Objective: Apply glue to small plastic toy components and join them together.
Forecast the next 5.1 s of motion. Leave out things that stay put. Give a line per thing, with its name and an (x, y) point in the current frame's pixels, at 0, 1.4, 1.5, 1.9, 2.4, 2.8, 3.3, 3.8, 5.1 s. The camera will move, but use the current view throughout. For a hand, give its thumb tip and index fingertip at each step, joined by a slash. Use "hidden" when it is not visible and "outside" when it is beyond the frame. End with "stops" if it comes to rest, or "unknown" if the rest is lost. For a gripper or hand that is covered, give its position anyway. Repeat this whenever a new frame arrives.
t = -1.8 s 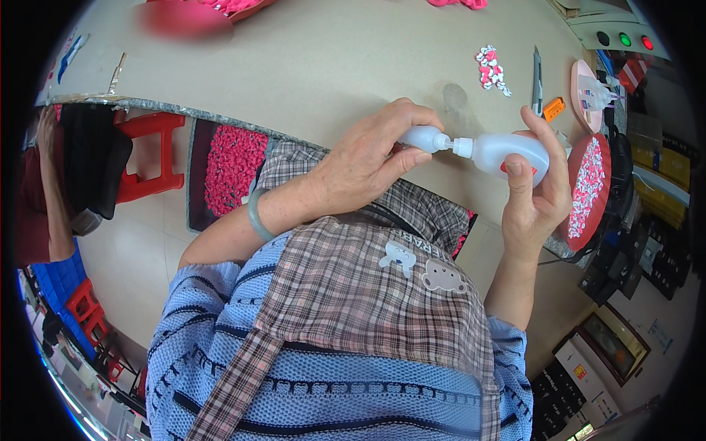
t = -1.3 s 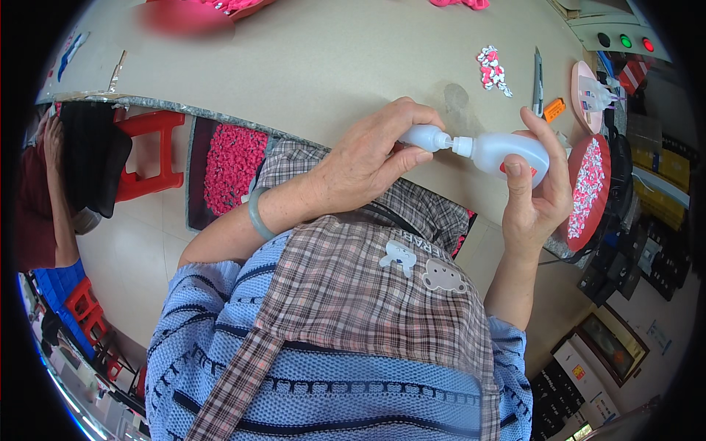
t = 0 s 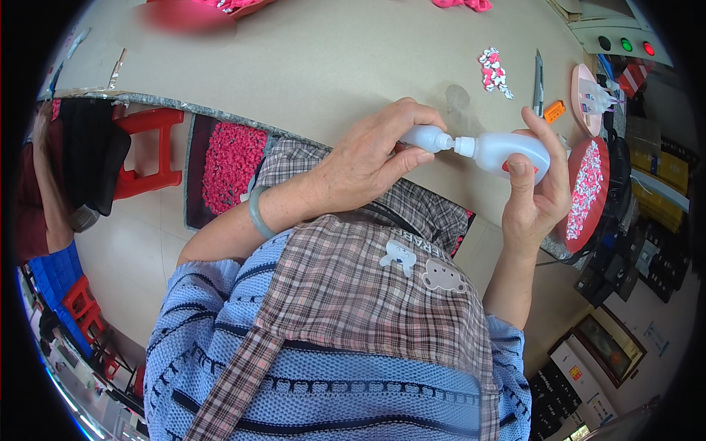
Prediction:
small translucent glue bottle: (426, 138) hidden hidden (426, 139) (423, 138) (421, 137) (417, 128) (404, 110) (403, 99)
large white glue bottle with red label: (509, 155) (508, 156) (508, 156) (508, 155) (509, 155) (509, 155) (521, 143) (599, 129) (619, 113)

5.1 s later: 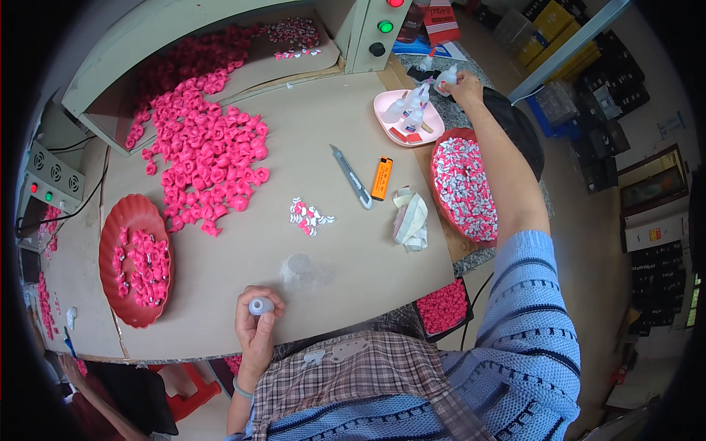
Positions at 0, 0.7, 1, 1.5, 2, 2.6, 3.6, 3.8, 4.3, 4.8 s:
crumpled whitish wiping cloth: (410, 218) (410, 218) (410, 218) (410, 218) (410, 218) (423, 185) (346, 224) stops
white nozzle cap with yellow tip: hidden hidden hidden hidden hidden (409, 244) (414, 247) (408, 252) (385, 254) (376, 256)
right hand: (442, 86)/(455, 78) (462, 92)/(468, 86) (447, 127)/(445, 122) (419, 159)/(416, 151) (401, 192)/(394, 184) (442, 168)/(431, 162) (429, 243)/(422, 225) (415, 245)/(407, 231) (403, 243)/(382, 215) (400, 244)/(376, 217)

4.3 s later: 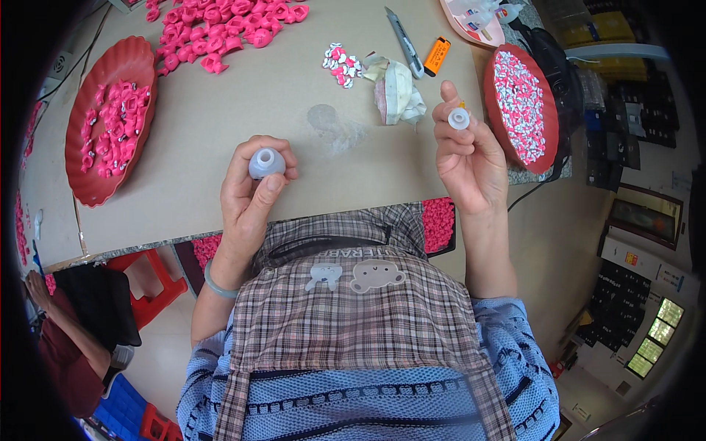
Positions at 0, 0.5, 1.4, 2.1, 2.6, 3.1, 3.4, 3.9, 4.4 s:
small translucent glue bottle: (267, 163) (265, 164) (306, 168) (311, 164) (306, 164) (299, 167) stops
white nozzle cap with yellow tip: (459, 117) (456, 112) (387, 94) (309, 142) (265, 166) (408, 140) (402, 127) stops
left hand: (280, 174)/(283, 145) (280, 176)/(284, 147) (320, 182)/(326, 151) (324, 179)/(328, 149) (319, 179)/(325, 149) stops
right hand: (469, 118)/(443, 85) (468, 117)/(440, 82) (438, 95)/(423, 82) (390, 114)/(386, 95) (345, 134)/(333, 116) (439, 136)/(438, 127) (437, 122)/(436, 97) (404, 88)/(405, 73) (414, 84)/(401, 65)

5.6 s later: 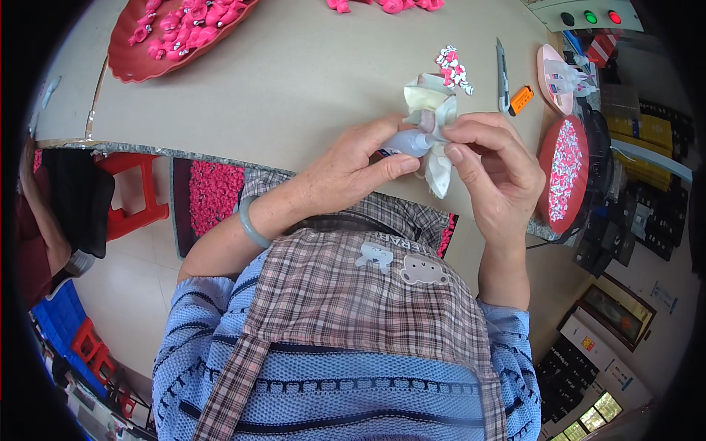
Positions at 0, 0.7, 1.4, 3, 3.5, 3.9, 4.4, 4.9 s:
small translucent glue bottle: (406, 143) (403, 142) (403, 141) (398, 130) (399, 133) (395, 135) (390, 131) (393, 138)
crumpled whitish wiping cloth: (434, 130) (414, 122) (414, 126) (414, 125) (426, 127) (430, 139) (442, 136) (564, 156)
left hand: (414, 158)/(414, 135) (416, 159)/(413, 141) (412, 153)/(409, 129) (409, 145)/(410, 117) (411, 149)/(414, 122) (411, 151)/(415, 123) (403, 148)/(409, 124) (409, 153)/(419, 129)
right hand: (450, 143)/(450, 124) (433, 147)/(422, 125) (426, 130)/(426, 119) (423, 127)/(432, 124) (440, 124)/(448, 121) (452, 127)/(463, 116) (457, 135)/(461, 117) (554, 152)/(563, 147)

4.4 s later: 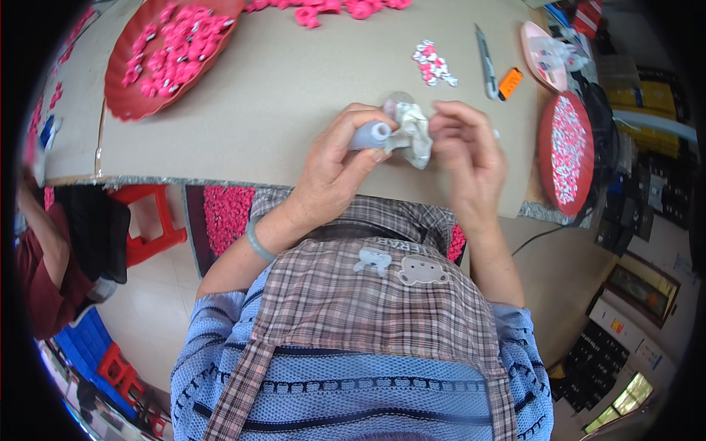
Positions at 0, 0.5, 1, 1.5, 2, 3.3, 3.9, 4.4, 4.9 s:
small translucent glue bottle: (370, 136) (372, 142) (371, 141) (384, 143) (383, 143) (376, 140) (350, 132) (365, 139) (365, 143)
crumpled whitish wiping cloth: (411, 132) (549, 130) (514, 138) stops
white nozzle cap with yellow tip: hidden (487, 135) (484, 133) (457, 131) (434, 118) (424, 131) (403, 137) stops
left hand: (385, 150)/(388, 126) (389, 154)/(397, 129) (387, 157)/(397, 129) (397, 160)/(405, 131) (398, 161)/(408, 135) (394, 159)/(402, 131) (364, 146)/(376, 110) (378, 157)/(384, 110) (376, 159)/(382, 119)
right hand: (437, 128)/(439, 109) (547, 129)/(556, 123) (500, 144)/(493, 127) (456, 141)/(458, 118) (431, 133)/(430, 102) (422, 143)/(431, 109) (449, 136)/(446, 113) (445, 141)/(442, 121) (405, 143)/(398, 133)

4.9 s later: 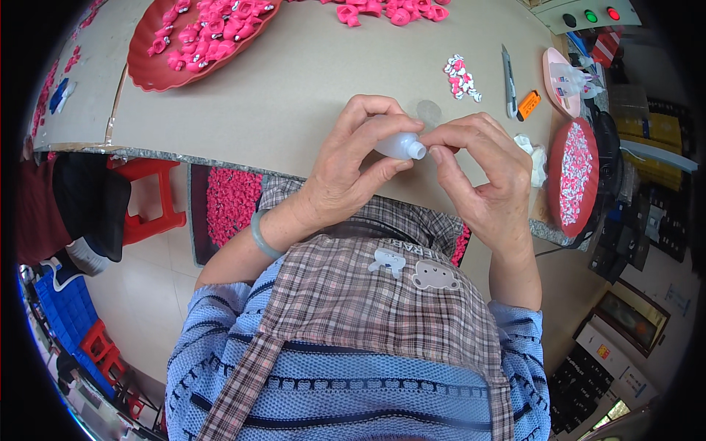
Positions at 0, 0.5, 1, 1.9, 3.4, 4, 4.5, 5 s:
small translucent glue bottle: (399, 144) (398, 142) (400, 145) (403, 150) (410, 152) (410, 160) (410, 161) (411, 155)
white nozzle cap with yellow tip: (434, 144) (434, 144) (434, 144) hidden (456, 142) (453, 150) (451, 151) (456, 154)
left hand: (407, 162)/(419, 125) (405, 159)/(417, 124) (408, 161)/(418, 127) (409, 165)/(422, 135) (408, 156)/(425, 140) (409, 157)/(433, 153) (411, 159)/(434, 156) (415, 167)/(424, 138)
right hand: (439, 150)/(435, 140) (434, 155)/(439, 149) (452, 140)/(451, 132) (440, 149)/(446, 144) (448, 154)/(444, 129) (447, 162)/(435, 140) (445, 162)/(432, 140) (425, 159)/(452, 145)

